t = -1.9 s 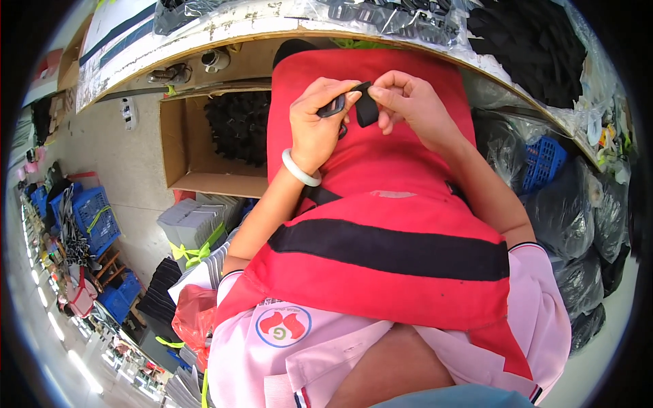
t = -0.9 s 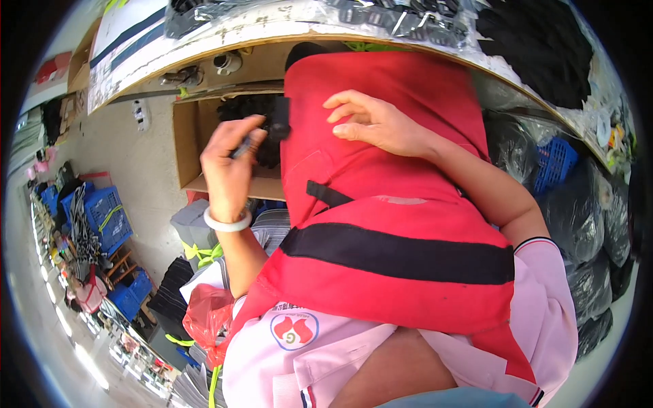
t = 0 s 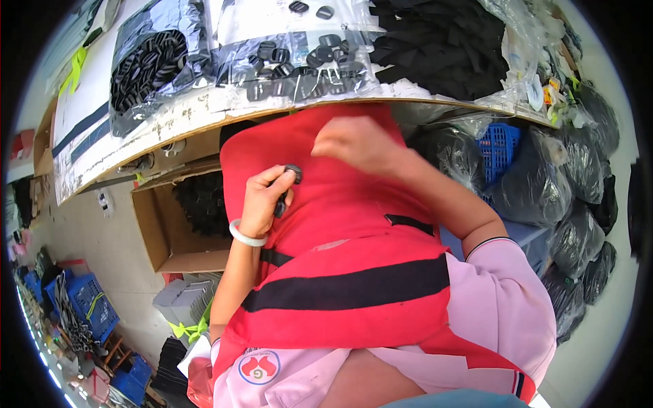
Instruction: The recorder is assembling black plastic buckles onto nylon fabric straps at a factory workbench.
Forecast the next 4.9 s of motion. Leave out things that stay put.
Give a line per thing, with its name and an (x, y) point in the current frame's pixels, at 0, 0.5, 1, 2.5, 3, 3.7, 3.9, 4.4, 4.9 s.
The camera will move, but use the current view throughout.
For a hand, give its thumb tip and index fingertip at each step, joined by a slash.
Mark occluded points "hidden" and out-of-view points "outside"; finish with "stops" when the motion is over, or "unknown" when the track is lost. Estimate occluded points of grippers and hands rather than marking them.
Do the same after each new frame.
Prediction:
handful of black plastic buckles: (280, 205) (286, 193) (271, 178) (276, 188) (273, 190) (213, 227) (199, 236) (260, 207) (269, 196)
black plastic buckle: (293, 173) (296, 161) (286, 146) (289, 155) (305, 188) (233, 216) hidden hidden hidden
black nylon strap: hidden hidden (327, 173) (294, 164) (300, 178) (227, 206) hidden hidden hidden
left hand: (286, 176)/(294, 180) (285, 161)/(297, 167) (287, 157)/(288, 151) (286, 164)/(285, 154) (301, 196)/(300, 186) (224, 227)/(217, 212) (219, 223)/(199, 193) (274, 188)/(273, 173) (260, 170)/(270, 168)
right hand: (323, 145)/(325, 142) (389, 16)/(389, 14) (301, 158)/(309, 166) (298, 147)/(297, 149) (303, 157)/(302, 161) (266, 187)/(262, 180) (271, 192)/(268, 193) (288, 166)/(286, 168) (394, 54)/(389, 48)

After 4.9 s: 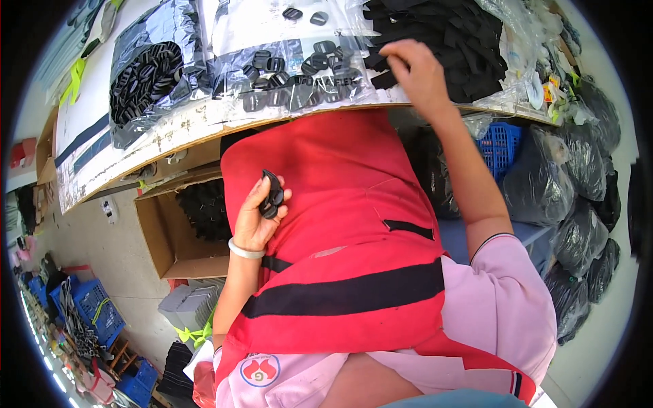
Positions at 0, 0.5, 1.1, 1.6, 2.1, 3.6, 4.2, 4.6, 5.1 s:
handful of black plastic buckles: (269, 205) (275, 191) (276, 183) (279, 195) (266, 187) hidden (266, 213) (273, 210) (251, 199)
black plastic buckle: (272, 183) (288, 172) (289, 163) (291, 165) (288, 165) (215, 229) hidden hidden hidden
black nylon strap: hidden (358, 35) (328, 189) (314, 186) (302, 180) (206, 218) hidden hidden hidden
black nylon strap: hidden hidden (315, 143) (315, 143) (315, 143) (318, 149) (299, 182) (295, 197) (284, 192)
black plastic buckle: hidden hidden hidden hidden hidden hidden (270, 187) (272, 176) (273, 174)
left hand: (261, 179)/(270, 177) (290, 177)/(292, 179) (289, 175)/(286, 165) (284, 173)/(292, 170) (282, 173)/(284, 166) (208, 239)/(206, 231) (265, 192)/(272, 181) (276, 189)/(281, 178) (265, 185)/(269, 177)
right hand: (391, 60)/(386, 54) (370, 50)/(365, 44) (302, 165)/(302, 171) (299, 163)/(295, 161) (303, 176)/(313, 182) (317, 164)/(309, 157) (295, 176)/(295, 182) (285, 175)/(288, 187) (282, 175)/(277, 175)

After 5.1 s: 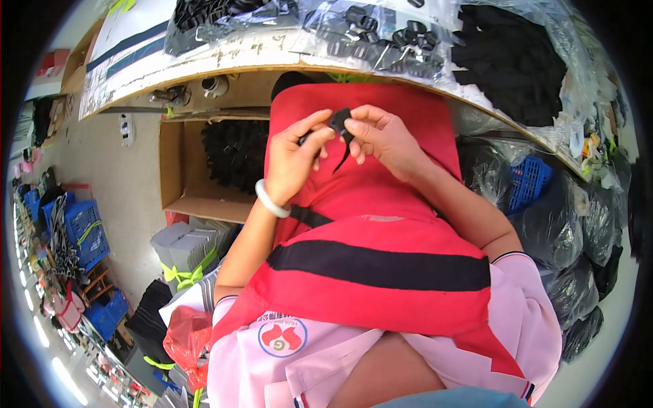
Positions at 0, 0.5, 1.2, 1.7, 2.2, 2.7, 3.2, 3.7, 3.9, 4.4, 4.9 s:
handful of black plastic buckles: (305, 139) (327, 140) (327, 144) (314, 146) (315, 153) (317, 160) (318, 166) (327, 159) (334, 162) (346, 144) hidden
black nylon strap: (345, 141) (352, 124) (343, 124) (346, 137) (314, 159) hidden hidden hidden hidden hidden hidden
black plastic buckle: (338, 120) (339, 110) (343, 118) (352, 149) (317, 170) hidden hidden hidden hidden hidden hidden
black plastic buckle: hidden hidden hidden hidden hidden hidden (340, 150) (340, 136) (351, 139) (365, 117) (357, 102)
black nylon strap: hidden hidden hidden hidden hidden hidden hidden hidden hidden (500, 70) (403, 125)
left hand: (325, 129)/(331, 123) (334, 117)/(338, 110) (335, 126)/(336, 116) (341, 156)/(345, 146) (298, 170)/(302, 160) (314, 138)/(323, 132) (333, 154)/(341, 138) (337, 136)/(345, 129) (347, 141)/(354, 136) (361, 120)/(363, 128) (350, 113)/(348, 105)
right hand: (349, 123)/(341, 123) (361, 122)/(360, 121) (356, 117)/(356, 120) (358, 121)/(354, 121) (324, 145)/(322, 137) (332, 144)/(328, 141) (345, 144)/(341, 142) (474, 85)/(469, 77) (489, 70)/(481, 59) (490, 42)/(483, 25) (369, 108)/(375, 117)

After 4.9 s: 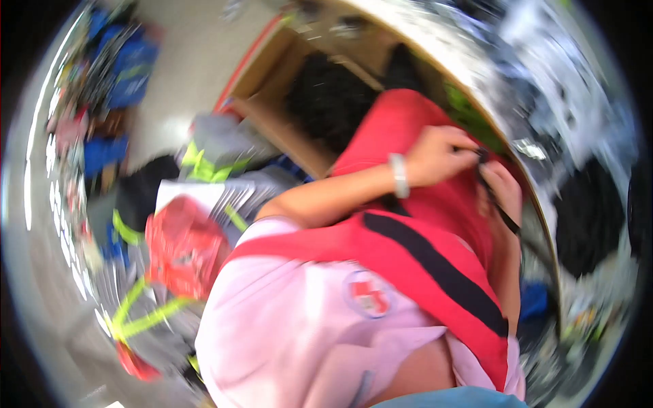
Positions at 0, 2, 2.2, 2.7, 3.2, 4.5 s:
black plastic buckle: (481, 156) (455, 163) (455, 173) (376, 129) hidden hidden
black nylon strap: (498, 202) (450, 165) (455, 166) (381, 119) hidden hidden
black plastic buckle: hidden hidden hidden hidden (433, 166) (477, 162)
left hand: (471, 160)/(472, 151) (444, 159)/(454, 155) (444, 168)/(455, 167) (364, 131)/(375, 115) (438, 185)/(456, 141) (468, 168)/(470, 170)
right hand: (485, 168)/(484, 178) (465, 159)/(458, 163) (471, 157)/(467, 156) (431, 155)/(435, 142) (443, 166)/(441, 171) (489, 184)/(484, 186)

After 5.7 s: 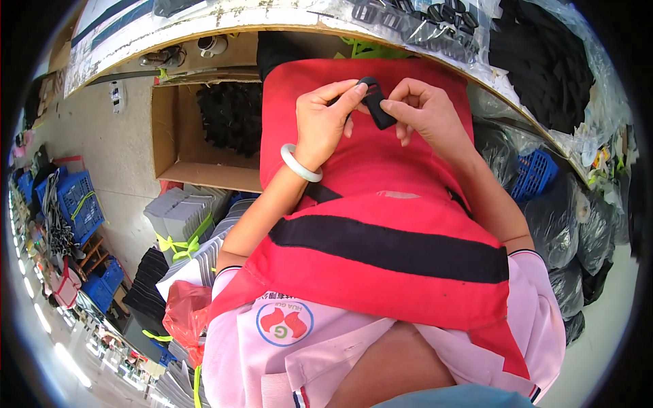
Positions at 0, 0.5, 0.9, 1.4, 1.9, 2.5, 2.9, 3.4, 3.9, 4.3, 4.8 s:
black plastic buckle: (368, 88) (373, 113) (374, 128) hidden hidden hidden hidden hidden hidden hidden hidden
black nylon strap: (379, 108) (370, 118) (371, 119) hidden hidden hidden hidden hidden hidden hidden hidden
black plastic buckle: hidden hidden hidden (208, 158) (281, 107) (349, 86) (360, 81) (354, 96) (371, 108) (344, 110) (342, 94)
black nylon strap: hidden hidden hidden hidden hidden (393, 132) (398, 107) (390, 119) (383, 119) (385, 143) (362, 108)
left hand: (361, 90)/(365, 85) (362, 115)/(369, 106) (362, 129)/(371, 121) (203, 147)/(211, 138) (281, 107)/(282, 90) (345, 98)/(358, 97) (359, 98)/(357, 96) (344, 95)/(355, 93) (358, 103)/(366, 112) (330, 109)/(346, 109) (335, 95)/(345, 91)
right hand: (386, 103)/(390, 107) (381, 103)/(377, 111) (379, 104)/(382, 104) (469, 77)/(467, 67) (522, 61)/(525, 55) (370, 97)/(368, 107) (378, 73)/(368, 76) (365, 85)/(358, 87) (372, 97)/(365, 94) (354, 111)/(351, 104) (371, 108)/(373, 108)

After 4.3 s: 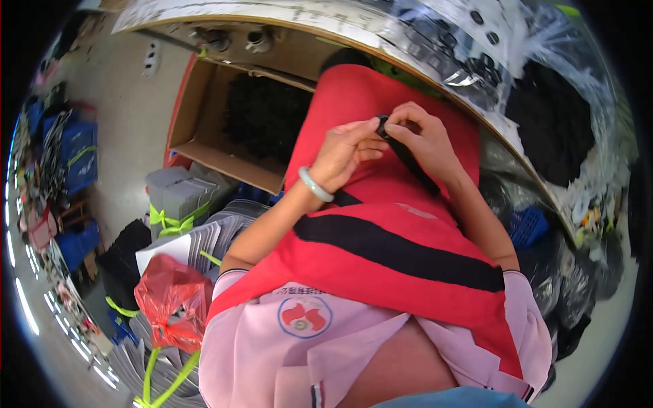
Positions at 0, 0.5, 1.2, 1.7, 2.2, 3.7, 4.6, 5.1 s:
black plastic buckle: (383, 125) (385, 111) (390, 123) (381, 116) (384, 123) hidden hidden hidden
black nylon strap: (410, 161) (400, 126) (387, 125) (380, 127) (384, 133) hidden hidden hidden
handful of black plastic buckles: hidden hidden hidden hidden hidden (448, 49) (444, 67) (435, 49)
left hand: (372, 121)/(383, 125) (380, 109)/(387, 110) (382, 130)/(388, 120) (378, 125)/(379, 115) (379, 131)/(381, 119) (352, 93)/(364, 64) (460, 60)/(457, 53) (447, 31)/(457, 38)
right hand: (392, 127)/(389, 122) (410, 127)/(411, 127) (406, 123)/(399, 112) (398, 133)/(397, 128) (395, 143)/(395, 150) (366, 153)/(362, 148) (386, 145)/(382, 142) (444, 112)/(437, 105)

